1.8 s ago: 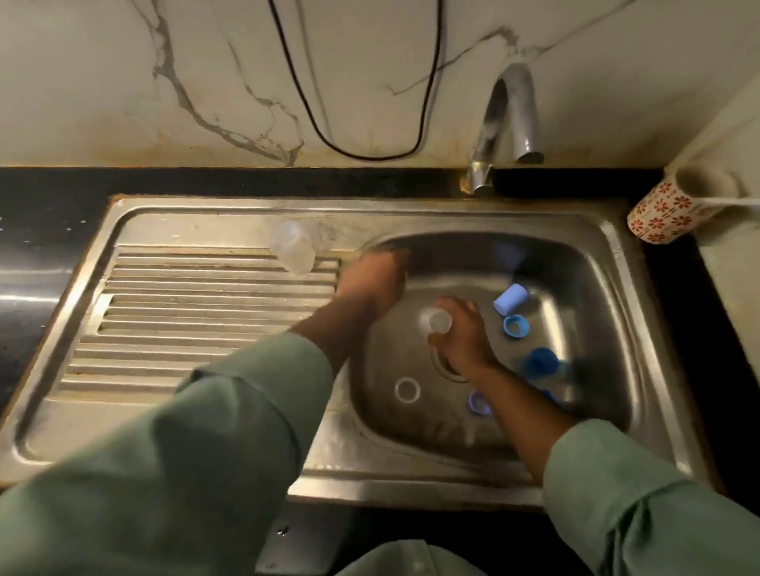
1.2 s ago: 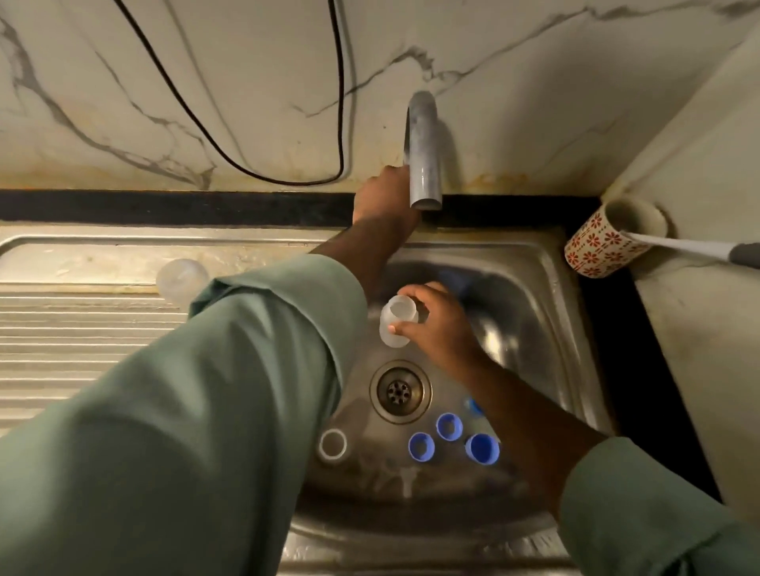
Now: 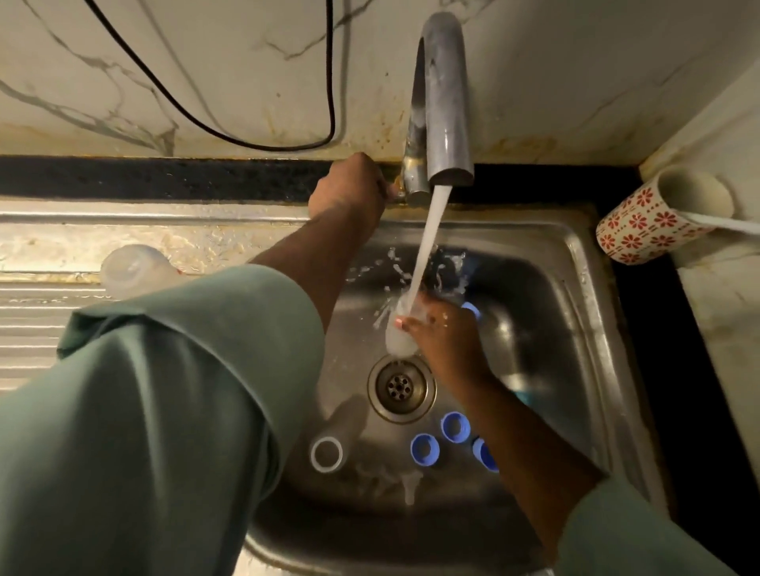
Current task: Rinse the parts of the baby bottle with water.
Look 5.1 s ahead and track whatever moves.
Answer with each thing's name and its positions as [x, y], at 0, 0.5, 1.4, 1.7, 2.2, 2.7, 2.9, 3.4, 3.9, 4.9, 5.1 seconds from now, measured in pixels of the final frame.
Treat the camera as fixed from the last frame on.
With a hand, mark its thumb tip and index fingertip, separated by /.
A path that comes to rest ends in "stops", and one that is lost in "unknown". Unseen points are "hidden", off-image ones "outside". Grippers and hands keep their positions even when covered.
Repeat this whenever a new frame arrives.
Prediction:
translucent baby bottle: [404, 329] [400, 331] [410, 314] [399, 338] [420, 350] [408, 329] [410, 322] [407, 329] [402, 338] [426, 358] [426, 328]
right hand: [400, 314]/[412, 293] [396, 321]/[400, 313] [412, 286]/[392, 291] [380, 313]/[376, 319] [416, 319]/[389, 329] [405, 299]/[392, 306] [414, 283]/[395, 301] [401, 302]/[386, 305] [408, 345]/[387, 326] [403, 337]/[409, 342] [414, 347]/[414, 303]

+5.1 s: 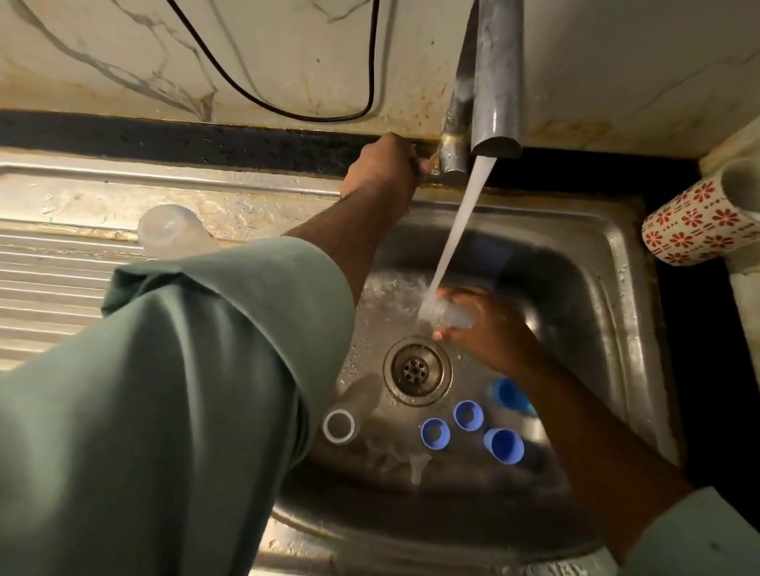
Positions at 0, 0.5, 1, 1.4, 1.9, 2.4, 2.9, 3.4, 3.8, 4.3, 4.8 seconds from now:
translucent baby bottle: [448, 314] [443, 336] [432, 316] [449, 274] [359, 334] outside [74, 242] [78, 230] stops
translucent baby bottle: [350, 411] [350, 411] [350, 411] [350, 411] [350, 411] [350, 411] [350, 411] [350, 411] [342, 410] [423, 320] [431, 290]
metal tap handle: [430, 165] [428, 167] [469, 163] [454, 163] [454, 163] [454, 163] [454, 163] [454, 163] [454, 163] [454, 164] [429, 169]
left hand: [420, 161]/[417, 166] [406, 167]/[418, 179] [449, 151]/[447, 156] [330, 315]/[339, 304] [184, 360]/[201, 313] [105, 383]/[110, 292] [102, 380]/[111, 292] [129, 374]/[134, 322] [303, 408]/[319, 369] [442, 210]/[448, 158] [421, 181]/[426, 181]
right hand: [433, 332]/[437, 288] [442, 307]/[432, 331] [444, 336]/[430, 291] [437, 293]/[458, 237] [337, 339]/[369, 307] [0, 240]/outside [79, 259]/[40, 213] [26, 273]/outside [327, 459]/[321, 403] [424, 343]/[424, 300] [428, 287]/[438, 255]

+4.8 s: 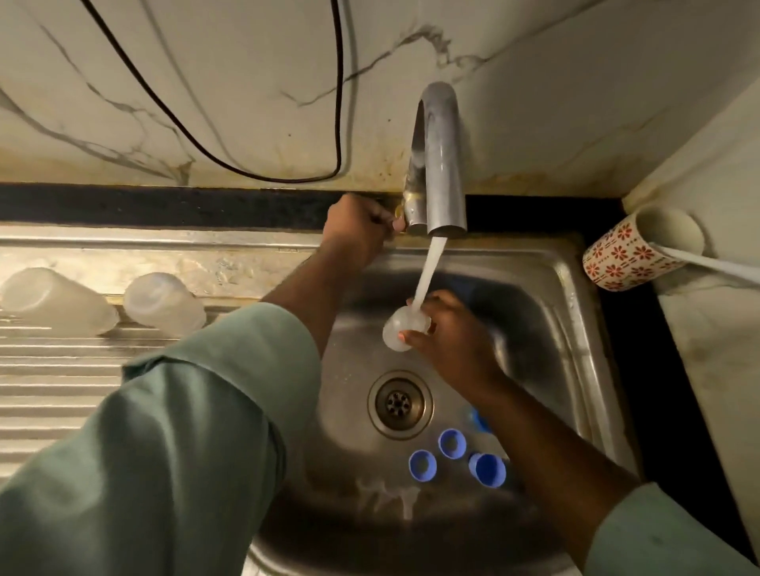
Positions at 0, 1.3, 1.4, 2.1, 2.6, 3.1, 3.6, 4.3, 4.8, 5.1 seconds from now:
translucent baby bottle: [406, 329] [381, 362] [393, 364] [398, 349] [405, 349] [407, 338] [398, 350] [378, 346] [417, 342] [455, 312]
left hand: [389, 233]/[393, 234] [395, 227]/[388, 215] [397, 225]/[387, 216] [395, 221]/[388, 224] [400, 225]/[392, 225] [396, 222]/[388, 223] [401, 221]/[391, 224] [393, 223]/[384, 224] [416, 216]/[424, 219] [402, 211]/[414, 211]
right hand: [404, 328]/[410, 298] [396, 332]/[392, 323] [394, 329]/[381, 334] [388, 324]/[379, 328] [422, 363]/[402, 330] [411, 313]/[392, 319] [392, 355]/[400, 334] [391, 357]/[371, 325] [419, 363]/[400, 314] [455, 336]/[437, 269]

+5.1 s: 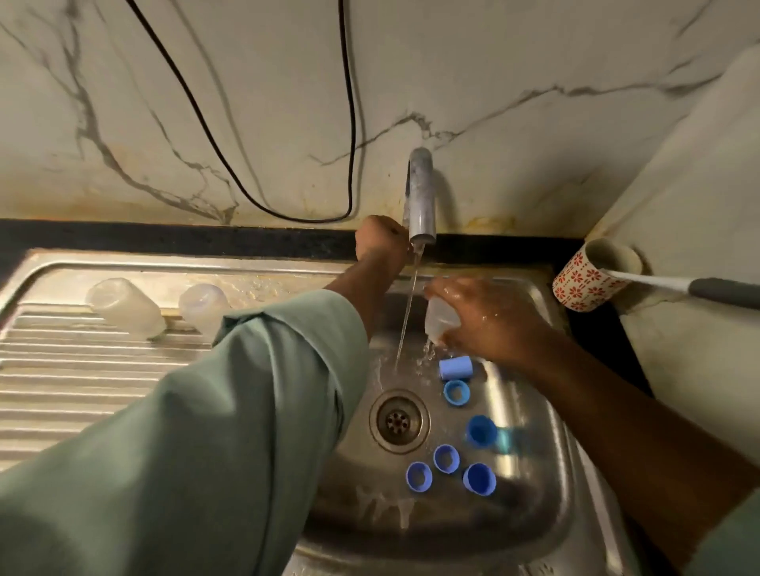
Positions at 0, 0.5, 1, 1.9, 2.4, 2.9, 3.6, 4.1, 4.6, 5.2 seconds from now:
translucent baby bottle: [442, 321] [411, 334] [37, 297] [60, 306] [60, 315] stops
blue bottle collar ring: [419, 476] [419, 476] [419, 476] [419, 476] [419, 476] [416, 425] [411, 346] [408, 346] [399, 346] [405, 356]
left hand: [398, 239]/[407, 238] [278, 401]/[291, 377] [54, 455]/[61, 395] [55, 443]/[51, 402] [273, 445]/[284, 411] [376, 455]/[375, 431] [405, 238]/[401, 237] [390, 253]/[386, 249] [392, 247]/[382, 242] [391, 248]/[381, 244]
right hand: [439, 334]/[424, 280] [393, 368]/[402, 328] outside [16, 333]/outside [279, 396]/[282, 391] [410, 485]/[410, 463] [391, 354]/[397, 334] [389, 356]/[397, 335] [393, 336]/[388, 329] [400, 331]/[395, 339]

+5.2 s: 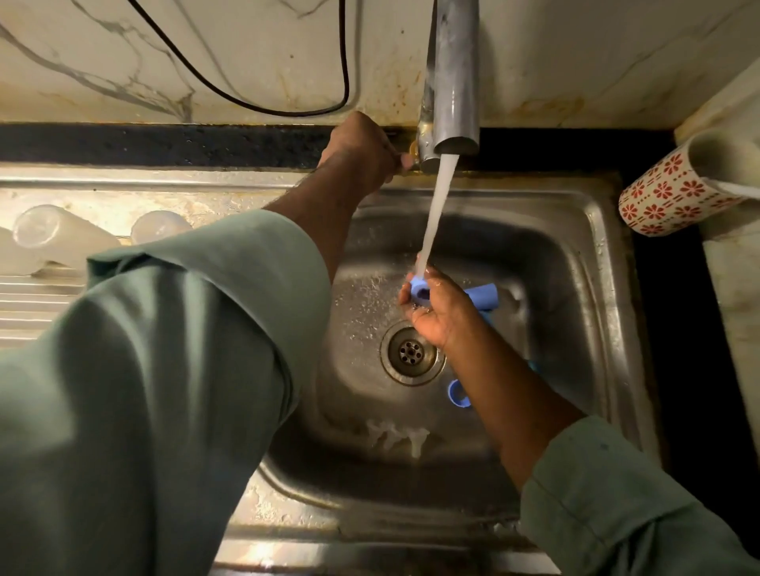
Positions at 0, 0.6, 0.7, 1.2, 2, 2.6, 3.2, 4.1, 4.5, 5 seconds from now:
blue bottle collar ring: [420, 290] [405, 271] [405, 272] [427, 264] [406, 283] [429, 272] [436, 274] [293, 305] [197, 309] [188, 308]
metal tap handle: [410, 158] [411, 158] [410, 158] [410, 158] [410, 157] [410, 160] [431, 155] stops
left hand: [404, 153]/[390, 149] [411, 155]/[395, 152] [410, 154]/[394, 153] [408, 155]/[394, 154] [408, 155]/[396, 156] [401, 161]/[394, 164] [418, 208]/[431, 193] [183, 376]/[181, 332] [180, 379]/[181, 331] [261, 385]/[271, 368]
right hand: [415, 261]/[409, 270] [409, 267]/[407, 263] [413, 269]/[408, 266] [432, 245]/[408, 253] [409, 270]/[395, 258] [429, 249]/[410, 271] [420, 288]/[428, 249] [280, 342]/[285, 293] [191, 336]/[199, 292] [327, 378]/[330, 355]

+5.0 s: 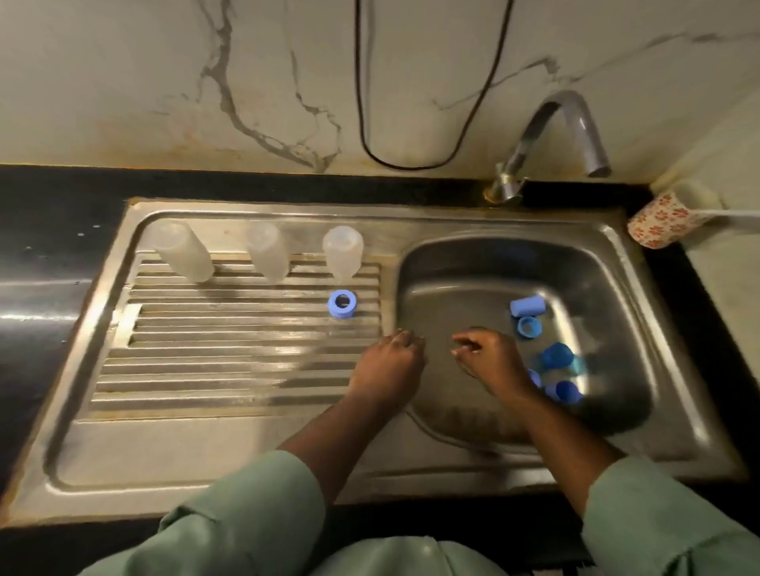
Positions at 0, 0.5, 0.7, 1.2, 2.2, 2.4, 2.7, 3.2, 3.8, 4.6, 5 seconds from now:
blue bottle collar ring: [533, 379] [527, 382] [520, 380] [511, 282] [510, 268] [509, 278] [498, 283] [508, 284] [506, 287] [506, 272] [506, 264]
left hand: [424, 351]/[420, 344] [502, 371]/[494, 363] [495, 338]/[488, 332] [535, 188]/[521, 183] [507, 192]/[506, 198] [509, 191]/[506, 199] [510, 191]/[504, 198] [510, 191]/[504, 198] [512, 190]/[504, 199] [505, 195]/[506, 199] [505, 195]/[506, 199]
right hand: [455, 355]/[453, 338] [532, 376]/[529, 377] [522, 373]/[517, 375] [508, 297]/[511, 271] [499, 271]/[500, 266] [512, 262]/[496, 279] [504, 273]/[500, 270] [516, 273]/[511, 272] [504, 289]/[506, 272] [512, 248]/[508, 259] [516, 255]/[508, 258]

